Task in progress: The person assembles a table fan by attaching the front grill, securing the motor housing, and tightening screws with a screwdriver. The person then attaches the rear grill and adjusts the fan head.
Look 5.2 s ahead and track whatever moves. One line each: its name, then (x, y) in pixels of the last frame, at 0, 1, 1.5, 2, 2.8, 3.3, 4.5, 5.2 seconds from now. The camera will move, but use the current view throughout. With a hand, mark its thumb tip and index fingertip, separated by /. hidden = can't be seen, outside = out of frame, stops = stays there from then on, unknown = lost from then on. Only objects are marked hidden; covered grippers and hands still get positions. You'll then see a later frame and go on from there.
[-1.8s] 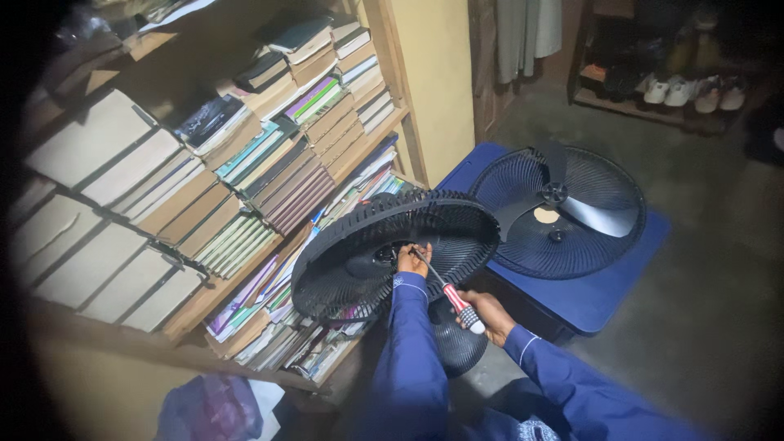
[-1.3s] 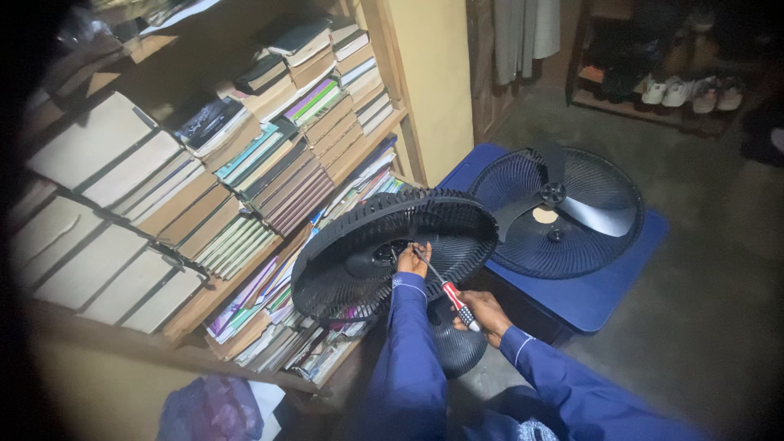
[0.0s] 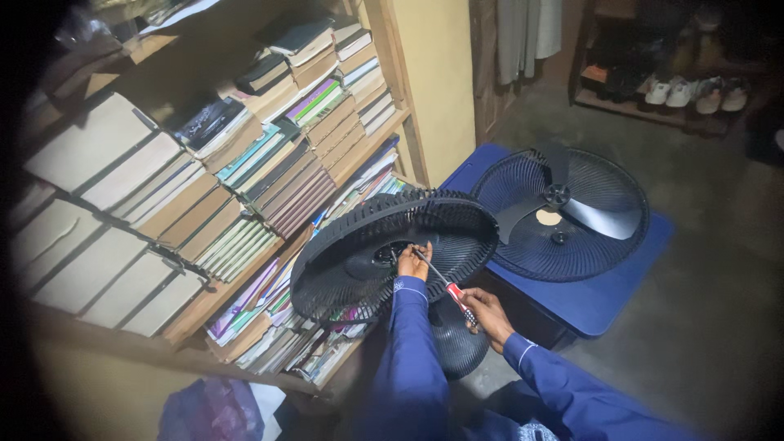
screwdriver with red-and-white flag-patterned handle: (453, 290) (451, 291) (450, 291) (444, 289) (442, 288) (441, 292) (451, 306) (465, 308)
right hand: (463, 297)/(458, 299) (462, 298)/(455, 299) (459, 299)/(461, 298) (446, 302)/(447, 300) (448, 301)/(446, 299) (444, 305)/(446, 302) (452, 314)/(456, 307) (468, 328)/(469, 308)

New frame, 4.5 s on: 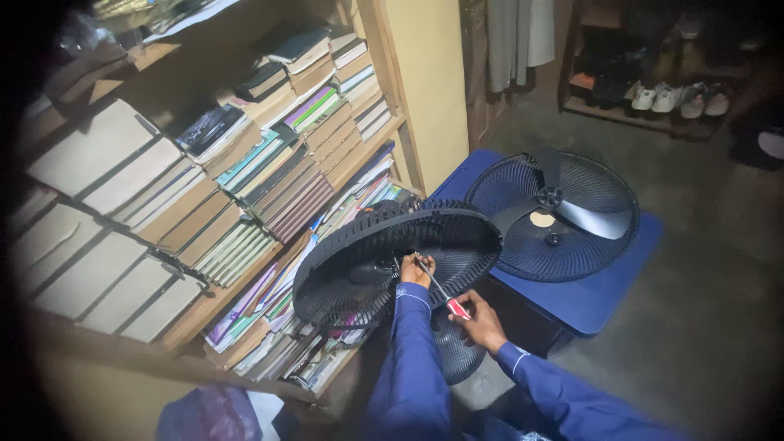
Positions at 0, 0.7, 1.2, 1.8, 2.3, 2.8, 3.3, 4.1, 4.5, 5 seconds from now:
screwdriver with red-and-white flag-patterned handle: (453, 305) (467, 307) (492, 265) (541, 242) (586, 232) (600, 221) (597, 219) (597, 226) (586, 229) (593, 225)
small metal screw: hidden (423, 251) (456, 243) (510, 244) (555, 237) (571, 225) (575, 223) hidden hidden hidden
left hand: (414, 241)/(418, 242) (420, 245)/(425, 247) (450, 244)/(453, 244) (503, 243)/(506, 243) (546, 235)/(549, 235) (563, 227)/(565, 222) (572, 219)/(573, 218) (577, 215)/(582, 220) (564, 204)/(574, 226) (560, 202)/(572, 222)
right hand: (454, 313)/(458, 306) (470, 327)/(471, 307) (485, 278)/(484, 276) (520, 245)/(517, 241) (563, 235)/(563, 238) (582, 225)/(578, 226) (581, 221)/(579, 222) (581, 229)/(579, 230) (572, 231)/(569, 234) (580, 227)/(576, 226)

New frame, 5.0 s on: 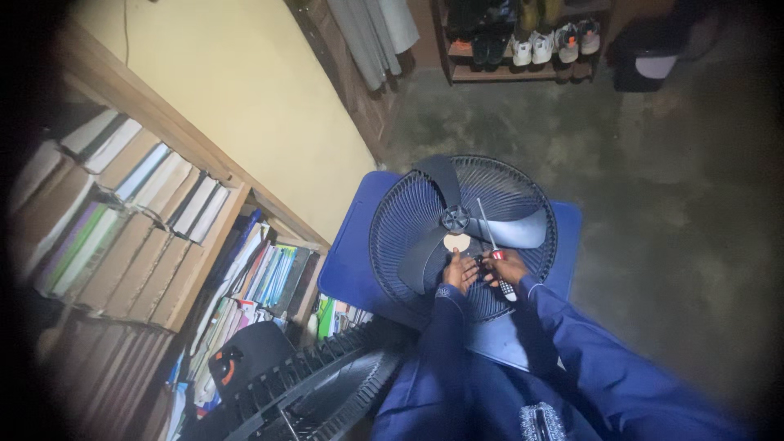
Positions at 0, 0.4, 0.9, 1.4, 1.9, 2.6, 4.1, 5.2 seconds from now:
screwdriver with red-and-white flag-patterned handle: (496, 252) (495, 246) (481, 257) (462, 292) (411, 350) outside outside outside
black standing fan with rear grill: (294, 397) (294, 397) (294, 397) (294, 397) (294, 397) (275, 379) (302, 347) (311, 337)
left hand: (453, 238)/(476, 250) (473, 241)/(488, 243) (462, 255)/(475, 251) (437, 287)/(450, 277) (381, 346)/(397, 335) (262, 438)/(285, 419) (262, 402)/(263, 384) (267, 398)/(268, 379)
right hand: (483, 260)/(480, 256) (484, 258)/(481, 255) (470, 269)/(466, 263) (446, 306)/(438, 286) (391, 367)/(388, 341) outside outside outside

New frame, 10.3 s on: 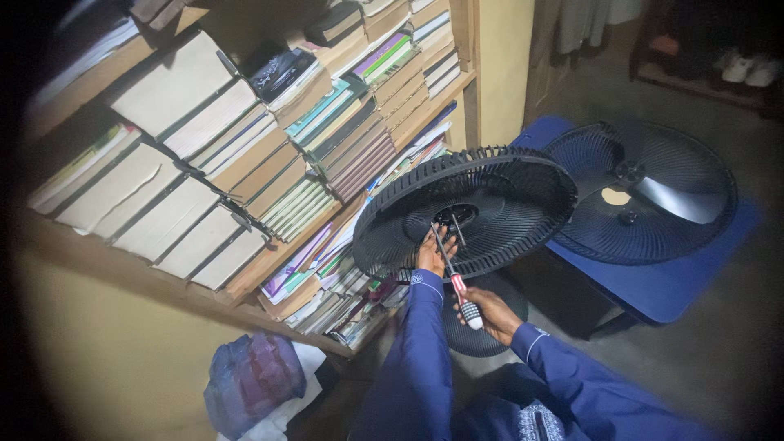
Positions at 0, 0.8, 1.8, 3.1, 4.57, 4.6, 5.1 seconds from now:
left hand: (434, 231)/(437, 220) (432, 233)/(435, 221) (431, 232)/(436, 220) (429, 227)/(436, 218) (427, 219)/(434, 215) (427, 219)/(434, 215) (420, 222)/(432, 219)
right hand: (464, 290)/(454, 294) (472, 289)/(460, 292) (464, 286)/(459, 291) (474, 286)/(459, 287) (465, 284)/(461, 283) stops

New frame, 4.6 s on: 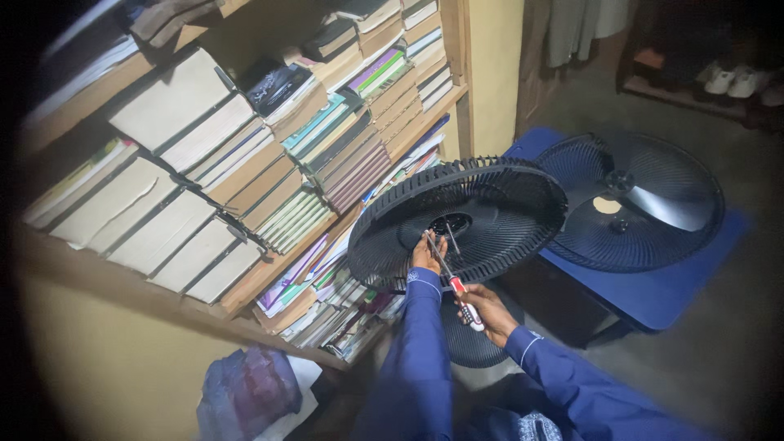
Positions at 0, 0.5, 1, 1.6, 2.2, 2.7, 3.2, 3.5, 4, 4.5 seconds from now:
screwdriver with red-and-white flag-patterned handle: (456, 283) (458, 283) (460, 288) (472, 300) (513, 269) (576, 266) (665, 252) (678, 248) (678, 228) (661, 224)
black standing fan with rear grill: (454, 224) (454, 226) (452, 228) (464, 235) stops
small metal screw: hidden hidden hidden hidden (470, 246) (541, 253) (625, 239) (640, 241) (644, 227) hidden
left hand: (423, 228)/(430, 224) (416, 231)/(428, 228) (415, 235)/(426, 233) (423, 243)/(435, 244) (464, 248)/(470, 243) (533, 253)/(537, 249) (618, 239)/(620, 237) (638, 239)/(636, 236) (637, 223)/(641, 225) (638, 203)/(655, 216)
right hand: (461, 293)/(459, 291) (467, 292)/(463, 292) (469, 294)/(465, 296) (470, 322)/(467, 319) (487, 270)/(488, 255) (550, 259)/(548, 250) (635, 245)/(630, 239) (649, 244)/(642, 239) (653, 232)/(647, 223) (637, 229)/(631, 221)

